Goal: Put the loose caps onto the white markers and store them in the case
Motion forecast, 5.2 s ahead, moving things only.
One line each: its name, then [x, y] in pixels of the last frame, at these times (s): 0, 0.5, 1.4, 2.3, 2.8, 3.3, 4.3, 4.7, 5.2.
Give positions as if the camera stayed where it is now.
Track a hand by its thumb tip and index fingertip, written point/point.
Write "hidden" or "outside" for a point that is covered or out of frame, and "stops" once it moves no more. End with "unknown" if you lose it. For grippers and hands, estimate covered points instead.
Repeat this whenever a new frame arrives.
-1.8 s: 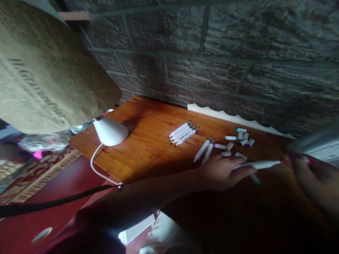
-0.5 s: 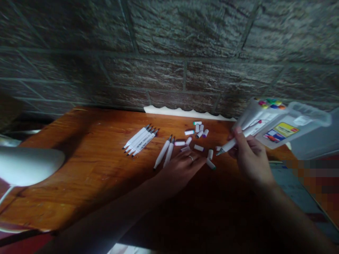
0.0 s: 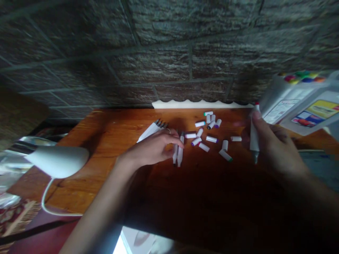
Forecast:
white marker with red tips: [255, 133] [238, 144] [267, 112] [259, 150] [251, 157] [246, 160] [245, 153] [258, 149] [267, 134]
white cap with magenta end: [191, 135] [191, 135] [194, 131] [198, 141] [199, 140] [200, 142] [198, 141] [202, 139] [201, 146]
left hand: [175, 149]/[186, 150] [186, 144]/[192, 139] [194, 137]/[197, 130] [206, 147]/[204, 142] [204, 147]/[209, 139] [205, 148]/[211, 140] [205, 148]/[207, 141] [204, 145]/[208, 138] [204, 149]/[208, 145]
right hand: [253, 112]/[237, 127] [230, 128]/[223, 132] [238, 127]/[235, 135] [221, 146]/[222, 136] [221, 152]/[215, 142] [218, 154]/[210, 143] [224, 145]/[220, 135] [225, 143]/[223, 134] [231, 135]/[231, 134]

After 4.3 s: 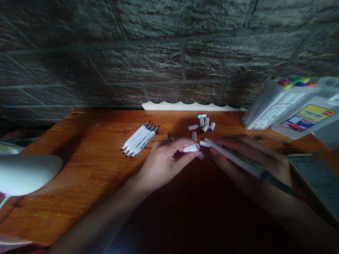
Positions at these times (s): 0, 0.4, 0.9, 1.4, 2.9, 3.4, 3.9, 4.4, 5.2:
white marker with red tips: [243, 164] [257, 160] [267, 143] [253, 154] [254, 164] [264, 141] [265, 150] [254, 161] [263, 141]
left hand: [199, 156]/[201, 149] [198, 153]/[201, 145] [198, 157]/[201, 153] [193, 155]/[195, 153] [197, 158]/[202, 149] [197, 157]/[199, 147] [197, 156]/[200, 149] [198, 157]/[202, 151] [196, 155]/[197, 147]
right hand: [219, 154]/[215, 142] [220, 151]/[219, 142] [227, 143]/[226, 141] [217, 157]/[217, 145] [216, 158]/[214, 153] [232, 139]/[231, 134] [226, 148]/[225, 143] [214, 158]/[214, 150] [232, 140]/[233, 133]

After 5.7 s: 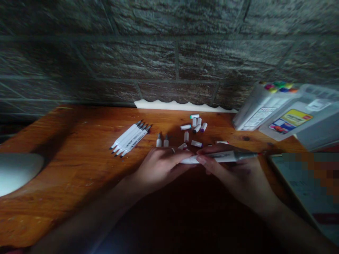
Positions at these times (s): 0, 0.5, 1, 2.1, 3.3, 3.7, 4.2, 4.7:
white marker with red tips: [221, 157] [212, 134] [205, 135] [207, 167] [200, 195] [233, 164] [241, 163] [230, 169]
white cap with magenta end: [188, 160] [184, 149] [184, 152] [184, 168] [179, 171] [248, 143] [258, 147] [233, 144]
white marker cap: [222, 143] [222, 142] [229, 128] [234, 169] [221, 225] [213, 187] [221, 181] [226, 196]
left hand: [190, 163]/[197, 156] [194, 156]/[198, 146] [193, 154]/[195, 155] [201, 175]/[195, 173] [184, 140]/[196, 134] [132, 113]/[160, 115] [144, 126]/[163, 122] [149, 128]/[165, 122]
right hand: [202, 159]/[201, 155] [217, 148]/[218, 135] [230, 135]/[228, 127] [229, 136]/[219, 157] [191, 188]/[179, 174] [280, 121]/[244, 167] [281, 120]/[254, 168] [243, 133]/[221, 150]

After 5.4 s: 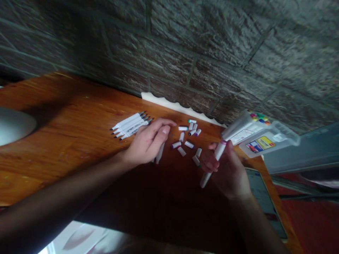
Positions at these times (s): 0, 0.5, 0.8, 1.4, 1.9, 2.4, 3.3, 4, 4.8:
white marker with red tips: [213, 164] [219, 168] [217, 168] [223, 169] [220, 167] [215, 152] [222, 164] [233, 156] [234, 149]
white cap with magenta end: [220, 148] [226, 147] [228, 152] [234, 159] [231, 158] [234, 149] hidden hidden hidden
white marker cap: [204, 181] [212, 189] [205, 183] [209, 180] [207, 178] [195, 156] [199, 172] [183, 158] [187, 163]
left hand: [167, 129]/[174, 126] [169, 130]/[175, 127] [169, 131]/[175, 127] [173, 133]/[176, 131] [176, 138]/[179, 134] [191, 168]/[193, 154] [204, 176]/[193, 187] [184, 151]/[186, 148] unknown
right hand: [228, 142]/[211, 149] [234, 139]/[218, 144] [244, 137]/[225, 165] [242, 145]/[227, 160] [238, 144]/[227, 161] [250, 139]/[231, 145] [246, 140]/[246, 166] [250, 137]/[248, 158] [254, 136]/[236, 147]

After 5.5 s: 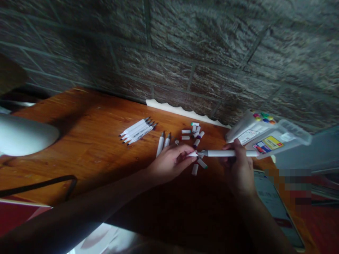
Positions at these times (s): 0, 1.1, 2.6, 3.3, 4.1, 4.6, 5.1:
white marker with red tips: [225, 153] [197, 170] [189, 148] [268, 127] [259, 117] hidden hidden
white cap with magenta end: [252, 153] hidden hidden [314, 121] hidden hidden hidden
white cap with pink end: [192, 154] hidden [180, 134] [236, 131] hidden hidden hidden
white marker with green tips: [160, 144] [160, 144] [160, 144] [160, 144] [160, 144] [160, 144] [164, 154]
left hand: [196, 159]/[196, 158] [187, 154]/[192, 159] [185, 140]/[187, 132] [184, 133]/[188, 128] [174, 131]/[178, 128] [167, 135]/[159, 141] [168, 152]/[158, 157]
right hand: [235, 141]/[225, 150] [193, 178]/[194, 180] [195, 164]/[200, 157] [257, 127]/[255, 125] [265, 108]/[262, 102] [240, 128]/[229, 126] [204, 151]/[201, 152]

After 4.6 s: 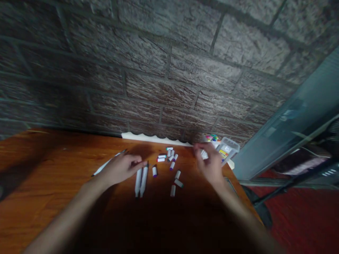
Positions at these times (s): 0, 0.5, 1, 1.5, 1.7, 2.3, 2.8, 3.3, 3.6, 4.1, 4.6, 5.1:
white marker with green tips: [138, 181] [140, 181] [168, 168] [185, 171] [181, 168] [189, 160] [201, 161] [186, 158] [179, 161] [169, 158] [172, 160] [180, 162]
white cap with green end: [162, 157] [162, 157] [162, 157] [162, 157] [162, 157] [162, 157] [164, 152] [163, 163] [170, 170] [158, 167] [163, 168] [164, 172]
white cap with green end: [179, 183] [179, 183] [179, 183] [179, 183] [179, 183] [179, 183] [179, 183] [179, 183] [179, 183] [179, 184] [198, 156] [196, 158]
left hand: [146, 165]/[139, 172] [149, 181]/[139, 189] [159, 171]/[151, 183] [171, 189]/[170, 196] [170, 186]/[171, 191] [161, 160]/[164, 159] [165, 157]/[168, 152] [162, 163]/[160, 159] [170, 173]/[167, 169] [166, 166]/[167, 169] [164, 171]/[168, 170] [166, 175]/[169, 174]
right hand: [198, 150]/[193, 149] [178, 173]/[176, 174] [174, 171]/[170, 174] [169, 179]/[166, 181] [172, 175]/[169, 175] [191, 156]/[192, 163] [195, 155]/[195, 156] [190, 160]/[189, 156] [182, 167]/[182, 164] [177, 187]/[178, 183] [197, 158]/[197, 153] [198, 159]/[196, 155]

